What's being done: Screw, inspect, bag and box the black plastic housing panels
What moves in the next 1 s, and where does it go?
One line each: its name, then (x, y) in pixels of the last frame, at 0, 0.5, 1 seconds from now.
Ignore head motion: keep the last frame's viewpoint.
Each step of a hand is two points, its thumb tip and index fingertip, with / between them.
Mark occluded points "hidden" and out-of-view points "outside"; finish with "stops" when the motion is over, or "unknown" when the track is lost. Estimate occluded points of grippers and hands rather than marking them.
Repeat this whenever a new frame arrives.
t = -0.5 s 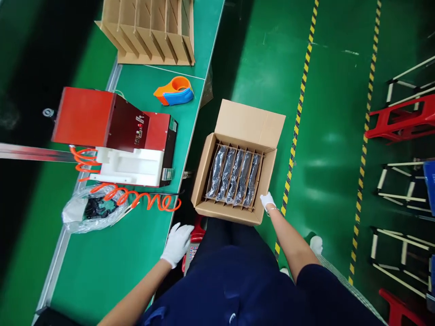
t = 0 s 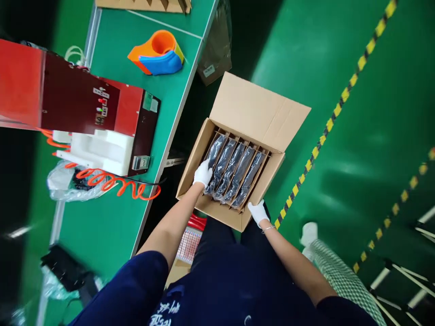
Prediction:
bagged black plastic panel: (213, 158) (209, 162) (205, 161)
left hand: (212, 171)/(211, 161) (218, 156)/(213, 148) (216, 158)/(213, 153)

